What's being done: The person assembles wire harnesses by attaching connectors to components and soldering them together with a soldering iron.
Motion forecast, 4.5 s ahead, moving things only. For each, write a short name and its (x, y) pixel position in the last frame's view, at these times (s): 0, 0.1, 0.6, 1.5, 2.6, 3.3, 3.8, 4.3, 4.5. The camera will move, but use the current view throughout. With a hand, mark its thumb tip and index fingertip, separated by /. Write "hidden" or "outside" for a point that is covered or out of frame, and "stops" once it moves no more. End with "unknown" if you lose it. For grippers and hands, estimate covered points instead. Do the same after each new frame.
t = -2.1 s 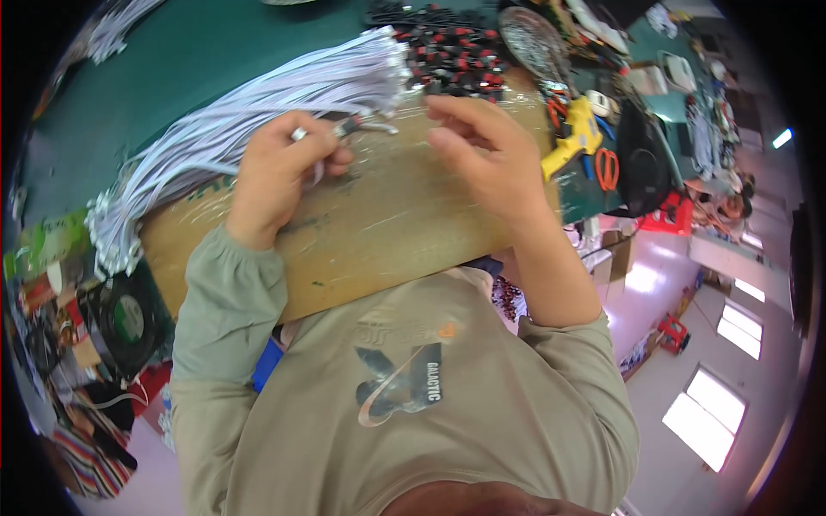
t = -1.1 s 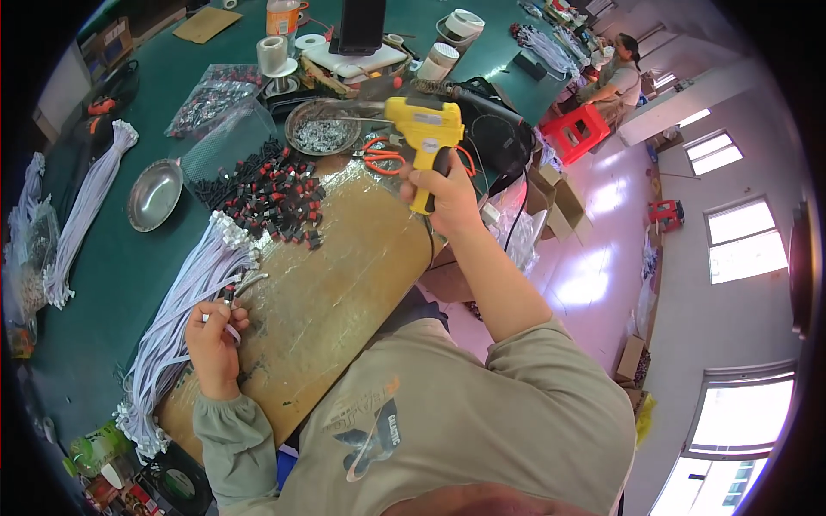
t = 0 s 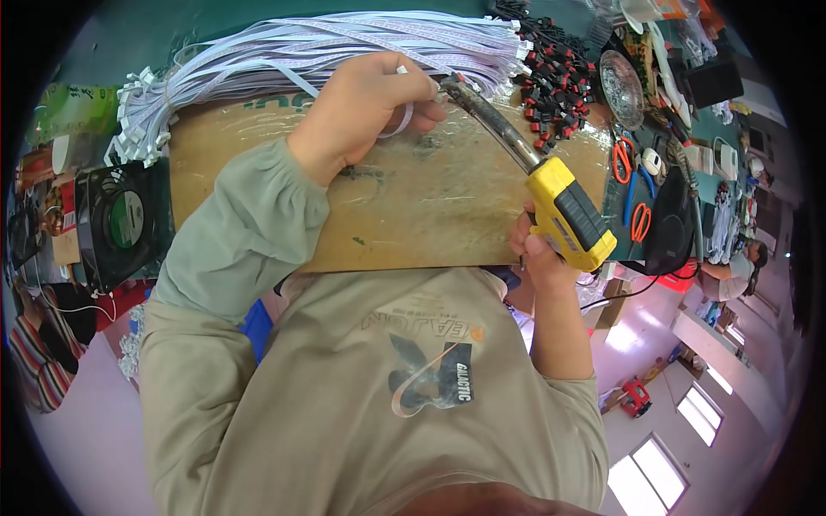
yellow soldering gun: (560, 204) (562, 205) (571, 212) (552, 213) (604, 189) (569, 87) (550, 81) (544, 83) (550, 89)
white ribbon cable with switch: (408, 101) (409, 102) (409, 101) (409, 98) (415, 102) (417, 103) (420, 109) (415, 110) (423, 114)
left hand: (431, 86)/(427, 92) (435, 87)/(429, 93) (434, 85)/(428, 91) (432, 78)/(433, 87) (436, 88)/(433, 93) (435, 123)/(435, 112) (448, 127)/(444, 121) (452, 128)/(448, 115) (453, 135)/(451, 125)
right hand: (521, 241)/(528, 201) (521, 240)/(529, 203) (532, 247)/(535, 191) (516, 235)/(522, 218) (547, 212)/(567, 162) (503, 119)/(520, 95) (486, 116)/(502, 89) (479, 120)/(495, 94) (487, 124)/(504, 98)

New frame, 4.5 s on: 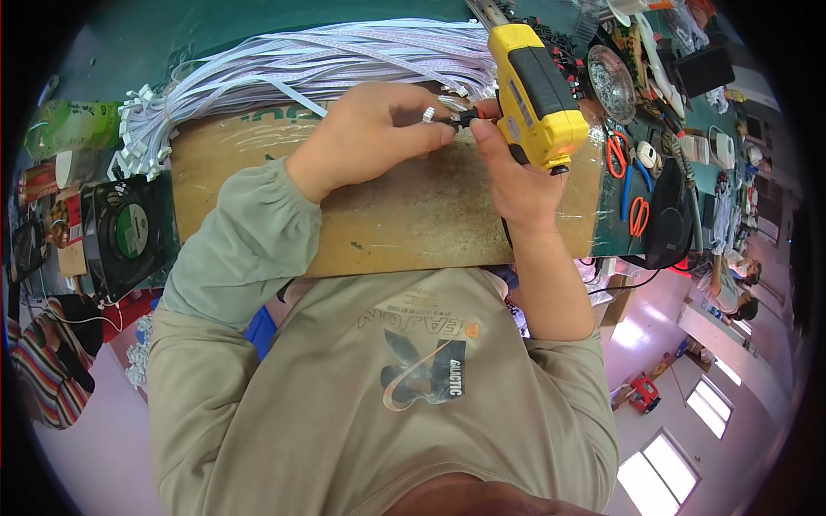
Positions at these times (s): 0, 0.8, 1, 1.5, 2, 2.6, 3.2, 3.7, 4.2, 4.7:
yellow soldering gun: (532, 88) (512, 113) (609, 139) (636, 165) stops
white ribbon cable with switch: (413, 120) (411, 128) (411, 155) (408, 168) stops
white ribbon cable: hidden hidden hidden (429, 80) (424, 98) (389, 126) (412, 84) (409, 84) (422, 89) (426, 94)
small black sleeve: hidden hidden hidden hidden hidden hidden hidden (547, 23) (478, 92) (473, 97)
left hand: (442, 139)/(440, 129) (439, 140)/(445, 122) (443, 178)/(453, 150) (435, 89)/(445, 67) (444, 113)/(439, 102) (426, 136)/(427, 126) (426, 99)/(428, 95) (424, 98)/(424, 88) (435, 105)/(436, 98) (436, 110)/(438, 102)
right hand: (474, 127)/(491, 99) (464, 155)/(494, 110) (557, 154)/(570, 128) (631, 169)/(617, 167) (618, 179)/(620, 175) (432, 136)/(431, 128) (532, 32)/(537, 24) (553, 29)/(553, 17) (491, 96)/(484, 74) (483, 102)/(480, 78)

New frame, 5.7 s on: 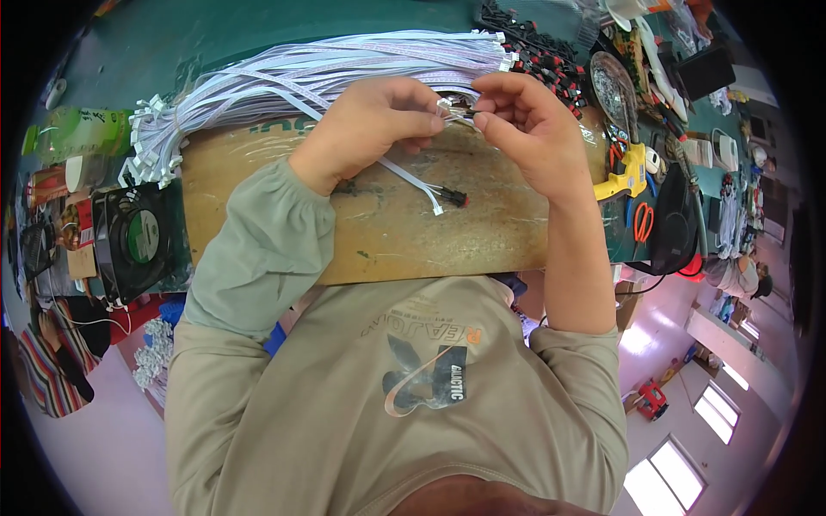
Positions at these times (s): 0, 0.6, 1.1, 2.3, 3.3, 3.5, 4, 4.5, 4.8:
black and red push switch: hidden hidden hidden (554, 126) (472, 112) (471, 112) (465, 111) (462, 114) (458, 115)
right hand: (481, 120)/(475, 85) (484, 120)/(476, 86) (486, 122)/(477, 86) (555, 132)/(565, 127) (486, 112)/(477, 108) (484, 113)/(477, 109) (471, 121)/(467, 108) stops

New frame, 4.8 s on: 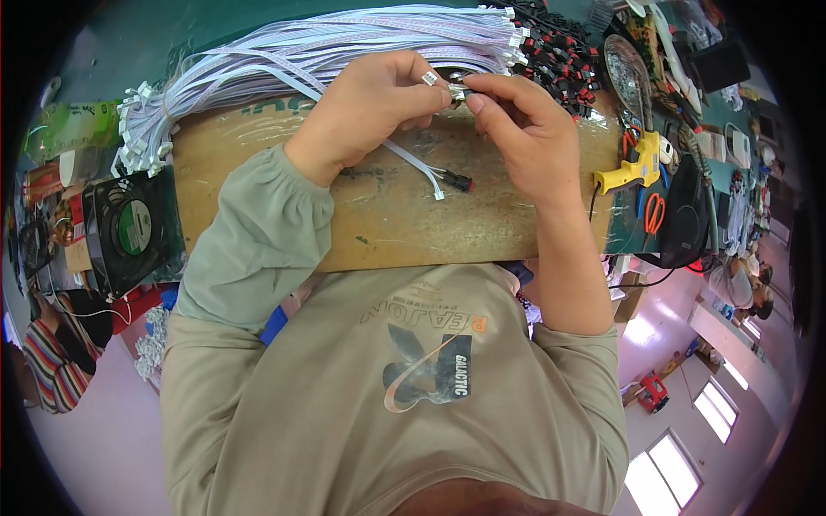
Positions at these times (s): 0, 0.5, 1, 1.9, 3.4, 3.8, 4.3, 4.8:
yellow soldering gun: (645, 159) (645, 159) (645, 159) (646, 151) (583, 194) (592, 208) stops
white ribbon cable: (427, 84) (426, 85) (426, 85) (402, 70) (397, 63) stops
black and red push switch: (465, 93) (462, 94) (460, 94) (459, 76) (449, 66) stops
left hand: (444, 99)/(438, 99) (448, 102)/(437, 101) (446, 102)/(433, 103) (430, 82)/(419, 87) (428, 76)/(419, 83) (426, 72)/(425, 80) stops
right hand: (475, 104)/(473, 84) (472, 106)/(468, 85) (471, 105)/(464, 82) (629, 159)/(624, 179) (538, 231)/(543, 186) (546, 246)/(548, 181) (544, 228)/(545, 190) (540, 240)/(553, 195)

